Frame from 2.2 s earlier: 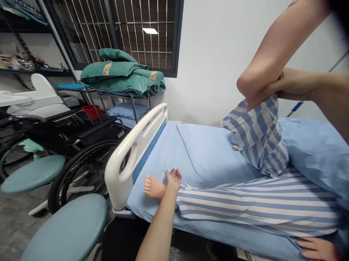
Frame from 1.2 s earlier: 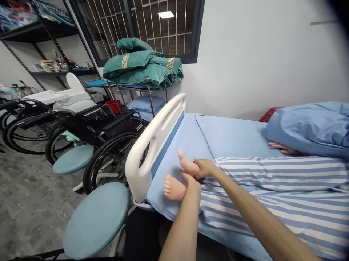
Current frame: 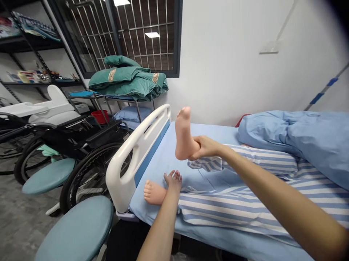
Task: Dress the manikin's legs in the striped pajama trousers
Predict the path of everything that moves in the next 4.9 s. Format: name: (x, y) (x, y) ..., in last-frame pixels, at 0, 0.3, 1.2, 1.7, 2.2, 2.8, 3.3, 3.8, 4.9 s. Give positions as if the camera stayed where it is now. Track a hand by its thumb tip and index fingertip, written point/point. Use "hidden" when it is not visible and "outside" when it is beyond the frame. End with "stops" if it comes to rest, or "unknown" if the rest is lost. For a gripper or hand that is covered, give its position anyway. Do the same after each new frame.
manikin's right leg in striped pajamas: (248, 159) (259, 147) (235, 166) (229, 171) stops
right hand: (192, 160)/(188, 150) (228, 125)/(224, 119) (182, 168)/(181, 159) (177, 181)/(178, 171) (177, 177)/(178, 170) (164, 203)/(164, 191) (167, 203)/(170, 190) (166, 207)/(170, 191) (173, 201)/(173, 181)

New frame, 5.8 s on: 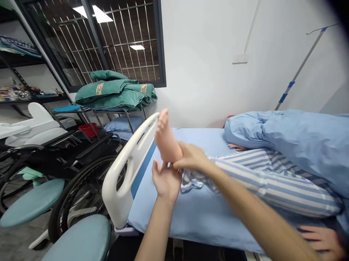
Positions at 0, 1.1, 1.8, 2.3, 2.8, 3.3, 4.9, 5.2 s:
manikin's left leg in striped pajamas: (248, 183) (244, 195) (308, 183) (239, 199) (232, 208) (243, 199) (228, 204) (231, 203)
left hand: (158, 162)/(169, 157) (153, 191)/(161, 187) (184, 138)/(206, 121) (154, 199)/(158, 193) (159, 203)/(166, 193) (152, 194)/(162, 186) (162, 195)/(168, 191) (170, 205)/(172, 202)

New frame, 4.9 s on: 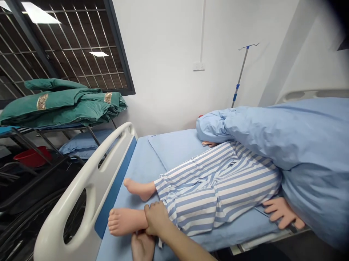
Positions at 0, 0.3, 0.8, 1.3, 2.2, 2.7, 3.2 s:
manikin's left leg in striped pajamas: (207, 206) (209, 205) (198, 209) stops
left hand: (137, 223)/(145, 214) (148, 231)/(151, 225) (149, 235)/(145, 230) unknown
right hand: (147, 232)/(149, 212) (149, 230)/(146, 214) (196, 196)/(193, 189) (196, 193)/(198, 191) (196, 192)/(198, 192) (196, 177)/(194, 171) (192, 168)/(188, 164)

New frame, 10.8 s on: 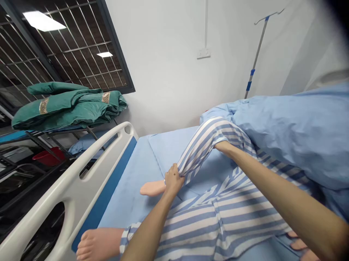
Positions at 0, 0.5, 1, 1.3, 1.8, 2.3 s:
manikin's right leg in striped pajamas: (204, 141) (189, 158) (187, 173) (183, 174) (168, 200) (168, 200)
left hand: (181, 177)/(178, 170) (146, 175)/(150, 166) (149, 190)/(153, 179) (151, 194)/(153, 180) (147, 236)/(150, 230) (136, 250)/(148, 230)
right hand: (209, 145)/(205, 138) (199, 168)/(197, 164) (198, 185)/(199, 178) (201, 192)/(199, 183) (197, 208)/(197, 206) (202, 226)/(203, 210)

